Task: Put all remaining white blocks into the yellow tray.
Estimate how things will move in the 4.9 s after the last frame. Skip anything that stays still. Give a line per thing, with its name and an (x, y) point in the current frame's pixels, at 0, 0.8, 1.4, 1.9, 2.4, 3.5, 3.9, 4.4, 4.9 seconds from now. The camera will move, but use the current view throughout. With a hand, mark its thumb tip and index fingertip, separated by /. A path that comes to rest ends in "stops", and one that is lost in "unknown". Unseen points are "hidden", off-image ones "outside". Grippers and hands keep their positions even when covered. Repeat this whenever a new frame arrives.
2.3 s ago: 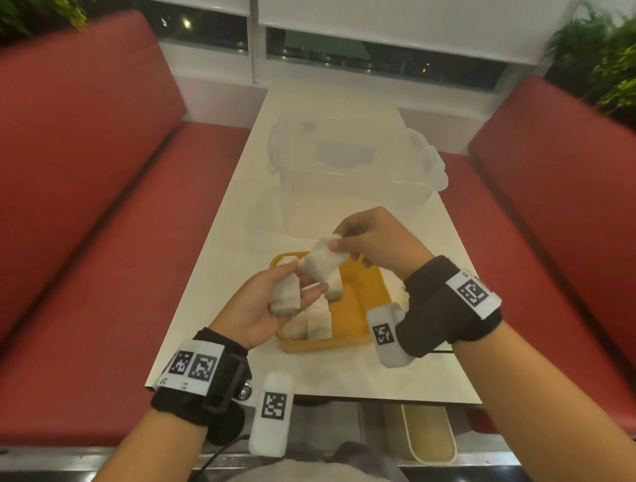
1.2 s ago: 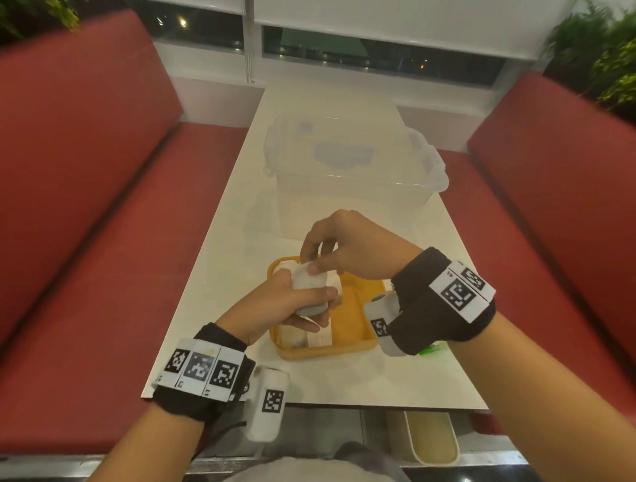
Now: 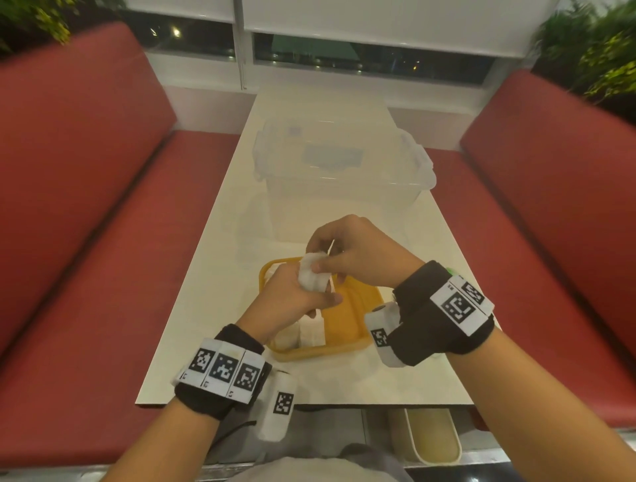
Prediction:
white block: (314, 272) (331, 303) (330, 304) (330, 303) (333, 301) (329, 307) stops
white block: (314, 279) (331, 307) hidden hidden hidden hidden hidden hidden hidden
left hand: (343, 295)/(337, 273) (285, 311)/(254, 270) (285, 316)/(265, 278) (285, 316)/(266, 281) (285, 317)/(267, 281) (285, 315)/(263, 278) stops
right hand: (313, 265)/(310, 261) (334, 295)/(331, 283) (345, 285)/(342, 286) (324, 298)/(322, 277) (333, 291)/(327, 280) (343, 290)/(337, 286) (344, 294)/(338, 285) (339, 288)/(334, 280) (343, 285)/(340, 282)

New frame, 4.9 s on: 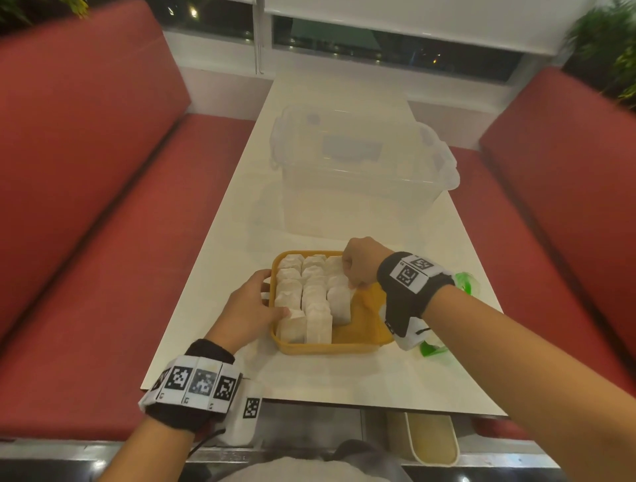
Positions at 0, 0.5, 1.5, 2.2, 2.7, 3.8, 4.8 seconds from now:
right hand: (355, 283)/(352, 279) (377, 245)/(371, 249) (338, 295)/(339, 282) (337, 297)/(339, 282) (335, 291)/(328, 278) (343, 276)/(341, 274) (341, 268)/(339, 261)

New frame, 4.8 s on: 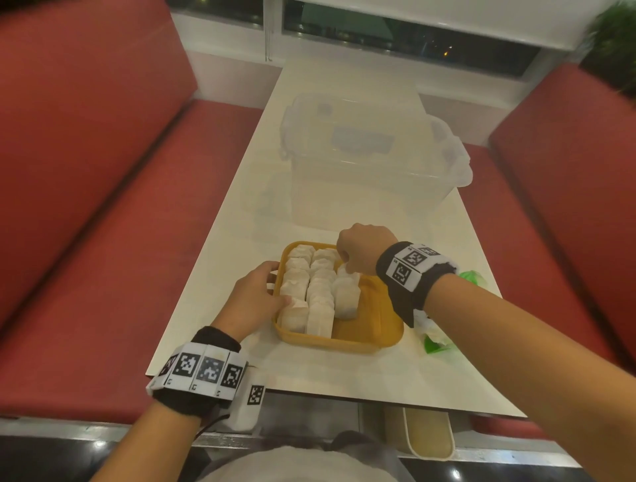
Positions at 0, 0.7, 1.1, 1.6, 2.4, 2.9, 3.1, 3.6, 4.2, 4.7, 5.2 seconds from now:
clear and green plastic bag: (450, 314) (450, 314) (450, 314) (450, 314) (450, 314) (450, 314) (450, 314) (450, 314) (461, 327) (498, 314) (474, 323)
left hand: (291, 297)/(285, 263) (286, 283)/(287, 262) (285, 286)/(285, 263) (286, 284)/(286, 262) (285, 280)/(287, 262) (288, 286)/(289, 270) (294, 290)/(297, 274) (337, 275)/(346, 247) (452, 326)/(471, 299) (477, 329)/(520, 298) (451, 312)/(489, 286)
right hand: (348, 262)/(346, 255) (328, 275)/(329, 261) (325, 272)/(330, 264) (322, 308)/(333, 294) (338, 253)/(327, 254) (411, 265)/(414, 250) (395, 313)/(387, 294) (482, 307)/(480, 289) (474, 365)/(458, 369) (463, 321)/(454, 308) (485, 313)/(473, 310)

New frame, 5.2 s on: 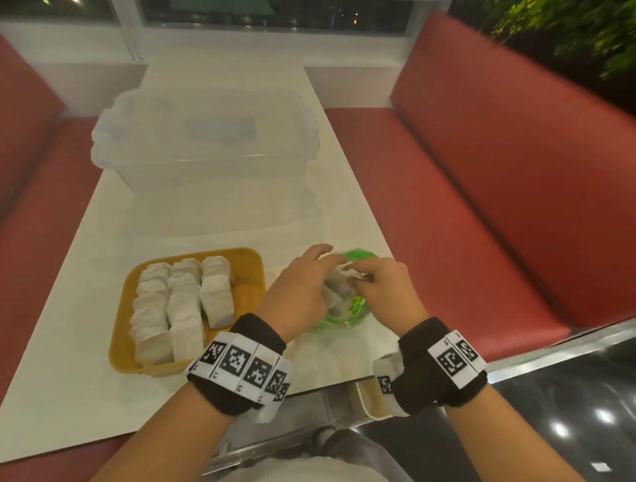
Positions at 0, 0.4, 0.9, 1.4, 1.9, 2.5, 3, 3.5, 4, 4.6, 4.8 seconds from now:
clear and green plastic bag: (343, 293) (331, 293) (330, 306) (336, 298) (333, 300) (288, 320) stops
stack of white blocks: (341, 282) (351, 269) (325, 262) (272, 279) (242, 301) (223, 303) (157, 335) (122, 329) (118, 318) (132, 296) (130, 300)
white block: hidden hidden hidden hidden hidden (289, 279) (134, 329) (47, 350) (94, 296) (111, 311) (113, 317)
left hand: (316, 290)/(348, 253) (321, 283)/(330, 249) (315, 203)/(359, 240) (291, 256)/(313, 256) (253, 265)/(280, 274) (228, 282)/(259, 284) (169, 299)/(198, 290) (149, 314)/(166, 299) (141, 322)/(160, 302) (167, 298)/(165, 277) (170, 304)/(159, 292)
right hand: (352, 280)/(341, 280) (364, 269)/(359, 265) (338, 252)/(329, 244) (357, 276)/(340, 276) (340, 299)/(329, 308) (311, 264)/(304, 254) (192, 317)/(164, 298) (141, 299)/(149, 293) (157, 255)/(159, 249) (155, 276)/(163, 269) (162, 274)/(167, 271)

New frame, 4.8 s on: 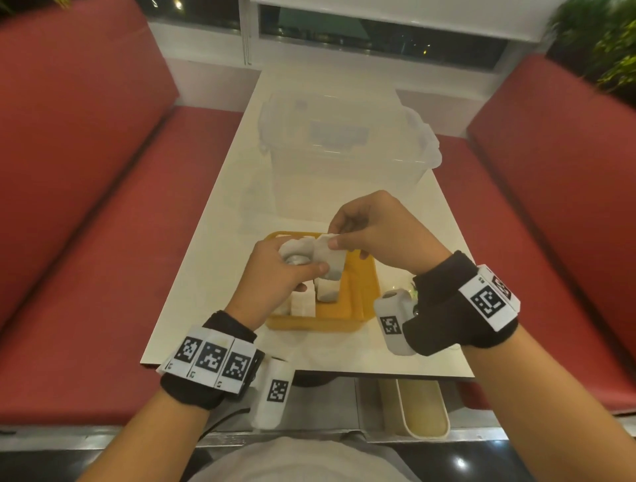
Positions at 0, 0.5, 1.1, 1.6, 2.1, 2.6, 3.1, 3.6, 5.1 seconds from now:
stack of white blocks: (296, 254) (255, 258) (252, 265) (255, 273) (259, 279) (301, 281) (304, 282) (293, 279) (259, 281)
white block: (330, 256) (337, 292) (327, 294) (329, 298) (329, 298) (329, 298) (329, 298) (329, 298) hidden
white block: hidden hidden hidden hidden hidden (307, 265) (334, 258) (319, 285) (329, 301)
left hand: (326, 265)/(318, 253) (280, 261)/(277, 249) (273, 262)/(270, 254) (275, 272)/(275, 264) (273, 265)/(285, 272) (313, 284)/(330, 270) (320, 279)/(333, 274) (317, 282)/(322, 269) (274, 271)/(281, 269)
right hand: (329, 238)/(330, 237) (347, 278)/(341, 276) (336, 283)/(332, 277) (354, 251)/(348, 255) (341, 261)/(333, 262) (318, 246)/(317, 248) (346, 239)/(340, 241) (328, 264)/(327, 261) (338, 289)/(332, 285)

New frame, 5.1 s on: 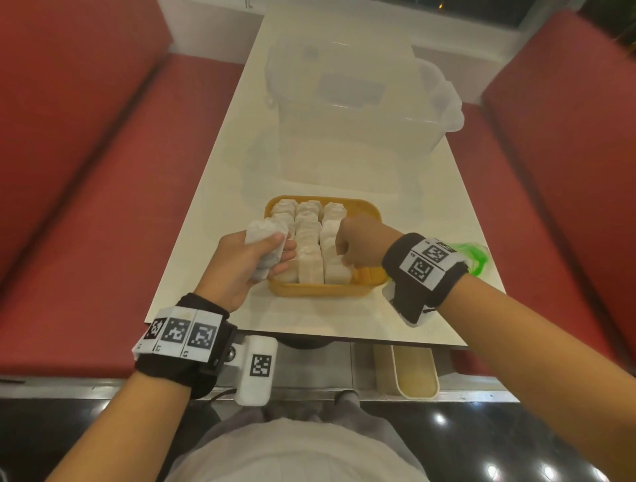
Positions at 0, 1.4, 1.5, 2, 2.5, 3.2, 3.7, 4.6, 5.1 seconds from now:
stack of white blocks: (265, 244) (316, 247) (318, 253) (309, 229) (337, 249) (346, 217) (358, 231) hidden hidden
white block: hidden (346, 218) (337, 226) (367, 196) (339, 241) (346, 213) (357, 229) (356, 234) (355, 236)
left hand: (282, 235)/(288, 234) (326, 230)/(340, 226) (330, 230)/(346, 224) (314, 210)/(332, 214) (346, 196)/(373, 219) (356, 249)/(344, 219) (286, 263)/(254, 216) (281, 243)/(278, 224) (276, 243)/(275, 226)
right hand: (345, 256)/(339, 253) (365, 201)/(362, 201) (356, 208)/(355, 209) (378, 182)/(372, 172) (354, 222)/(337, 207) (358, 198)/(354, 192) (361, 212)/(357, 203) (338, 213)/(336, 213) (332, 221)/(332, 210)

